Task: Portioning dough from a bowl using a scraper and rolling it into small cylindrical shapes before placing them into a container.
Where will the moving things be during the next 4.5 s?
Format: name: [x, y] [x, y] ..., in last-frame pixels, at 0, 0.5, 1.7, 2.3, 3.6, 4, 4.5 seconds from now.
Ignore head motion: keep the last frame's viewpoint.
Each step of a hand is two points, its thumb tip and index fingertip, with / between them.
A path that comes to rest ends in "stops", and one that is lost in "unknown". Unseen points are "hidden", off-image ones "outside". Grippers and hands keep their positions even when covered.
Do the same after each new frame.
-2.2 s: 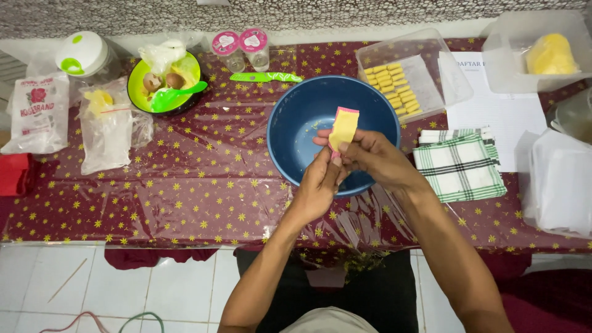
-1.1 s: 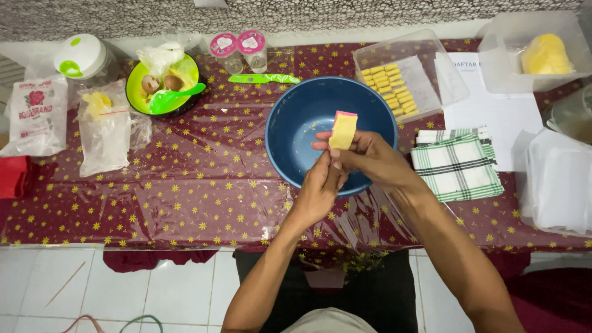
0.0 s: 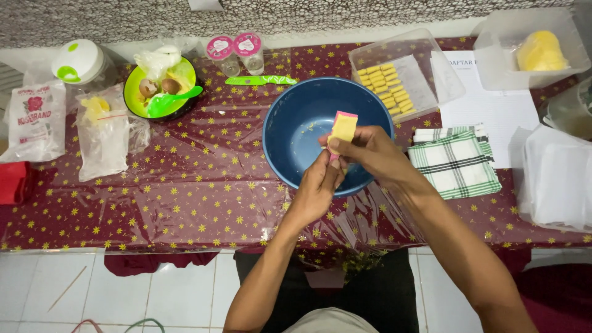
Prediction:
pink scraper covered with yellow dough: [341, 134] [340, 135] [349, 138] [340, 142] [333, 147] [316, 140] [308, 137]
left hand: [335, 160]/[346, 168] [334, 161]/[344, 170] [337, 167]/[348, 172] [323, 170]/[334, 176] [319, 169]/[326, 176] [303, 162]/[313, 173] [300, 158]/[309, 167]
right hand: [324, 141]/[327, 152] [328, 137]/[329, 146] [336, 134]/[339, 136] [339, 132]/[344, 139] [345, 126]/[342, 128] [333, 138]/[334, 139] [326, 152]/[323, 151]

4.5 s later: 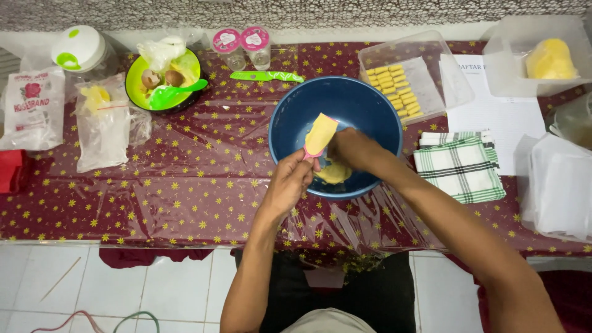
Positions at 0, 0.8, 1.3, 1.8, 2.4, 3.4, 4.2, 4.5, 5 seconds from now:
pink scraper covered with yellow dough: [318, 138] [330, 130] [331, 134] [333, 136] [331, 137] [296, 129] [327, 151] [329, 159] [326, 156]
left hand: [308, 159]/[317, 169] [329, 152]/[343, 160] [334, 155]/[348, 167] [334, 159]/[347, 172] [334, 160]/[347, 171] [295, 151]/[306, 161] [303, 156]/[303, 163] [303, 160]/[308, 164] [309, 162]/[312, 167]
right hand: [333, 153]/[329, 151] [348, 131]/[345, 121] [342, 132]/[339, 134] [352, 123]/[348, 119] [352, 121]/[351, 117] [331, 144]/[328, 142] [344, 148]/[342, 140] [341, 149]/[341, 146] [332, 157]/[329, 147]

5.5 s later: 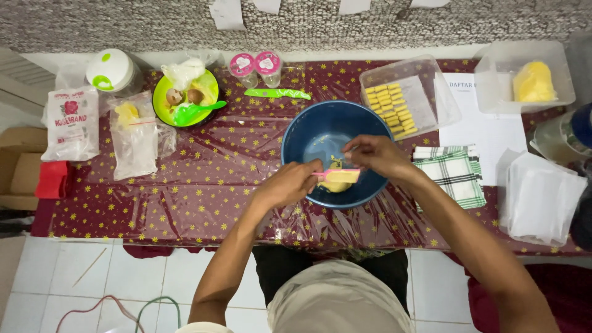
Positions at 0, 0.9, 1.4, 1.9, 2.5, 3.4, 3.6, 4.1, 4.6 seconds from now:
pink scraper covered with yellow dough: [339, 175] [325, 155] [342, 158] [344, 160] [343, 160] [343, 170] [342, 172] [347, 166] [347, 162]
left hand: [317, 179]/[320, 183] [313, 170]/[316, 178] [333, 174]/[336, 179] [335, 177]/[337, 182] [334, 180]/[335, 186] [330, 187]/[334, 194] [331, 187]/[335, 194] [334, 184]/[339, 191] [337, 181]/[343, 188]
right hand: [344, 155]/[343, 151] [346, 148]/[340, 137] [335, 144]/[329, 151] [333, 147]/[331, 145] [340, 143]/[329, 148] [348, 157]/[337, 163] [347, 155]/[336, 162] [344, 158]/[344, 173] [336, 167]/[334, 168]

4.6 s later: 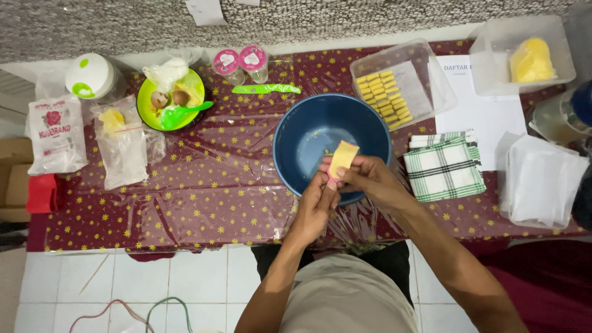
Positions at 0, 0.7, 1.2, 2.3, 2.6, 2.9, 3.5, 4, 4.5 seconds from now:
pink scraper covered with yellow dough: [341, 162] [339, 160] [342, 160] [341, 163] [342, 167] [344, 167] [348, 172] stops
left hand: [332, 181]/[338, 188] [334, 182]/[338, 189] [335, 183]/[342, 186] [334, 185]/[342, 188] [334, 186]/[343, 191] [336, 188]/[345, 192] [337, 191]/[346, 196] [337, 193]/[344, 198] [340, 195]/[347, 198]
right hand: [329, 169]/[328, 169] [325, 173]/[321, 165] [336, 171]/[322, 166] [340, 169]/[337, 178] [337, 171]/[329, 186] [336, 167]/[337, 182] [348, 164]/[332, 160] [349, 165]/[333, 158] [348, 158]/[332, 157]

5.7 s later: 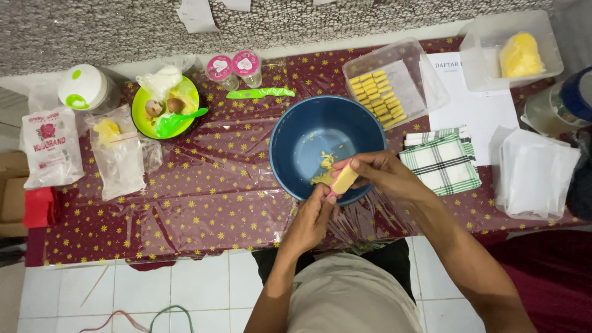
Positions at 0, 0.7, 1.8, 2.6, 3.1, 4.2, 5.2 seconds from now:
pink scraper covered with yellow dough: [343, 180] [336, 179] [335, 185] [305, 158] [321, 159] [327, 164] [329, 166]
left hand: [334, 199]/[335, 205] [313, 191]/[317, 194] [314, 195]/[317, 199] [295, 178]/[302, 179] [318, 181]/[327, 182] [324, 188]/[333, 187] [326, 188]/[334, 189]
right hand: [349, 163]/[333, 162] [351, 176]/[347, 174] [339, 177]/[336, 177] [325, 170]/[327, 164] [337, 146]/[336, 134] [328, 151]/[329, 144] [343, 152]/[339, 146]

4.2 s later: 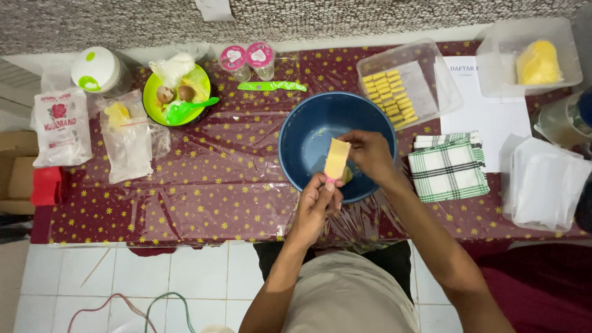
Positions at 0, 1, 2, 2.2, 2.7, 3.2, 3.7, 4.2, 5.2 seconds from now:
pink scraper covered with yellow dough: [336, 161] [339, 162] [351, 166] [353, 167] [355, 170] [352, 171] [352, 166] [358, 169] [358, 163]
left hand: [332, 184]/[340, 184] [334, 185]/[342, 186] [341, 188]/[350, 191] [343, 188]/[353, 193] [344, 190]/[353, 195] [340, 192]/[350, 195] [343, 189]/[351, 193] [348, 190]/[358, 195] [349, 187]/[357, 191]
right hand: [337, 147]/[338, 141] [355, 149]/[351, 143] [362, 148]/[351, 134] [352, 149]/[339, 152] [352, 152]/[339, 151] [354, 153]/[338, 153] [350, 161]/[339, 163] [345, 163]/[339, 165] [341, 173]/[337, 174]

